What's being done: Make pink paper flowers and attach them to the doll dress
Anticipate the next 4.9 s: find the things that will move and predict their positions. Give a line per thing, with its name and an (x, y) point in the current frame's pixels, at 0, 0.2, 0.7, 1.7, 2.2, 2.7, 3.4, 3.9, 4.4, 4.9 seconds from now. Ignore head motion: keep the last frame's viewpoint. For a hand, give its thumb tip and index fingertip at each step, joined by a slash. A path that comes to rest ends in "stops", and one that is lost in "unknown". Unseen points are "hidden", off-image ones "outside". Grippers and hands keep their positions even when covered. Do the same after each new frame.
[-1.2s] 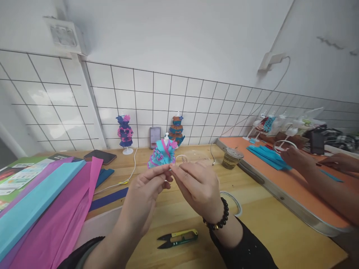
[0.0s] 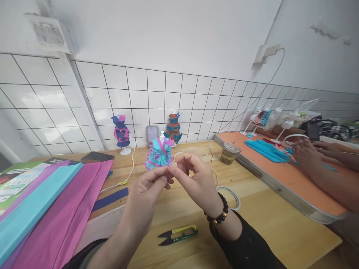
left hand: (169, 176)/(175, 171) (169, 176)/(175, 175) (168, 176)/(175, 179) (163, 174)/(172, 168) (160, 172)/(171, 169) (148, 164)/(156, 156) (158, 147)/(149, 132) (158, 148)/(150, 132) (158, 148)/(150, 132) (157, 149)/(153, 134)
right hand: (171, 168)/(176, 165) (169, 172)/(171, 172) (169, 173)/(170, 173) (172, 170)/(166, 169) (173, 166)/(166, 169) (175, 161)/(172, 163) (172, 154)/(157, 145) stops

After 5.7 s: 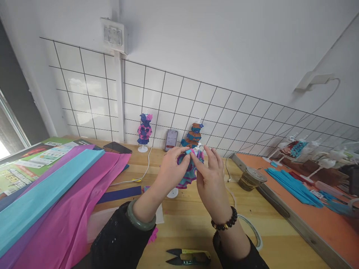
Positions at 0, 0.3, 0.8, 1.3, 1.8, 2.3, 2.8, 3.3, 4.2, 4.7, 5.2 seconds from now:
pink paper flower: (153, 235) (153, 235) (153, 235) (153, 235) (153, 235) (153, 235) (153, 235) (153, 235) (149, 234) (157, 228) (201, 173)
left hand: (189, 155)/(193, 150) (190, 155)/(194, 151) (190, 156)/(194, 151) (189, 156)/(194, 151) (186, 154)/(195, 151) (188, 153)/(191, 153) (186, 152)/(192, 152) (184, 152)/(188, 151) (182, 150)/(185, 147) (181, 149)/(184, 145) (182, 150)/(185, 137)
right hand: (205, 171)/(191, 154) (204, 170)/(191, 154) (204, 169)/(192, 155) (203, 169)/(192, 157) (203, 169)/(192, 157) (203, 169)/(189, 158) (201, 169)/(189, 159) (180, 199)/(175, 205) (154, 240)/(156, 244) (167, 225)/(164, 230) (208, 178)/(206, 179)

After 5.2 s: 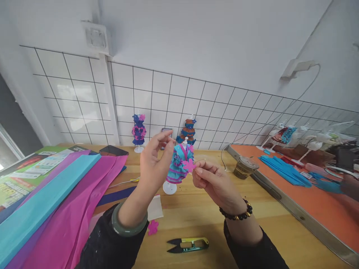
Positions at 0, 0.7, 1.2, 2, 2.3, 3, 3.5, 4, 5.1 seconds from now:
blue and pink paper dress on mini mannequin: (179, 163) (179, 163) (179, 163) (181, 163) (187, 163) (190, 165) (190, 165) (194, 166) (183, 163)
pink paper flower: (189, 165) (199, 160) (202, 161) (195, 161) (196, 161) (196, 160) (196, 159) (195, 160) (180, 150)
left hand: (170, 145)/(171, 133) (190, 159)/(194, 162) (201, 163)/(200, 166) (185, 154)/(176, 137) (190, 163)/(184, 140) (194, 166)/(192, 145) (195, 166)/(193, 146) (196, 166)/(194, 146) (185, 156)/(177, 136)
right hand: (197, 169)/(195, 171) (205, 163)/(199, 166) (205, 164)/(207, 149) (198, 163)/(200, 149) (199, 164)/(202, 149) (199, 163)/(203, 149) (199, 164)/(202, 150) (200, 162)/(208, 147) (206, 158)/(210, 144)

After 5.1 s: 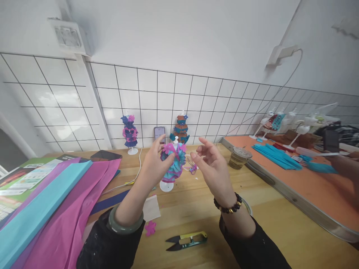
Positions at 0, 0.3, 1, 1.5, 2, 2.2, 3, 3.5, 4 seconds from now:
blue and pink paper dress on mini mannequin: (173, 161) (172, 161) (172, 161) (172, 160) (171, 160) (169, 160) (180, 168) (185, 171) (187, 165)
left hand: (174, 154)/(166, 134) (173, 153)/(165, 135) (173, 152)/(160, 130) (172, 151)/(160, 132) (165, 142)/(156, 131) (151, 139)/(151, 130) (161, 143)/(158, 133) (182, 162)/(180, 149) (180, 162)/(184, 160)
right hand: (194, 154)/(199, 139) (193, 154)/(197, 140) (185, 159)/(188, 144) (185, 158)/(188, 145) (186, 158)/(189, 145) (189, 153)/(191, 143) (192, 137)/(189, 141) (196, 137)/(192, 142) (200, 134)/(197, 141)

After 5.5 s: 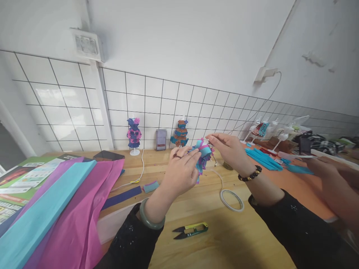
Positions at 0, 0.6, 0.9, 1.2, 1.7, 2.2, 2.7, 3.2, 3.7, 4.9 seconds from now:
blue and pink paper dress on mini mannequin: (200, 158) (200, 158) (196, 161) (197, 162) (197, 162) (197, 164) (197, 164) (196, 164) (195, 165) (193, 170)
left hand: (194, 166)/(204, 155) (193, 165)/(203, 157) (185, 160)/(194, 153) (185, 162)/(197, 153) (184, 161)/(194, 148) (184, 162)/(196, 147) (184, 163)/(196, 147) (184, 163)/(195, 146) (184, 163)/(194, 145) (193, 168)/(190, 144)
right hand: (210, 137)/(205, 143) (212, 136)/(205, 141) (213, 138)/(206, 141) (212, 138)/(206, 141) (211, 139)/(206, 144) (209, 140)/(205, 146) (209, 140)/(205, 145) (207, 141)/(204, 146) (205, 142)/(203, 147) (202, 144)/(204, 152)

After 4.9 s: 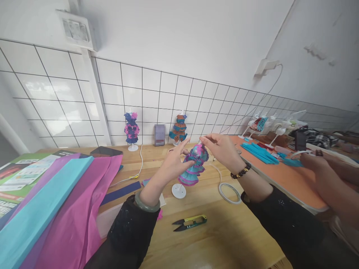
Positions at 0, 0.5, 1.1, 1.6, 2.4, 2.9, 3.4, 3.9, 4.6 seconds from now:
left hand: (193, 162)/(189, 138) (193, 162)/(190, 139) (193, 163)/(191, 139) (193, 163)/(191, 140) (195, 163)/(194, 142) stops
right hand: (202, 138)/(203, 147) (201, 139)/(203, 148) (201, 139)/(201, 147) (204, 145)/(201, 137) (201, 166)/(203, 152) (202, 166)/(203, 154) (203, 164)/(204, 154) (201, 163)/(205, 148) (203, 161)/(204, 149)

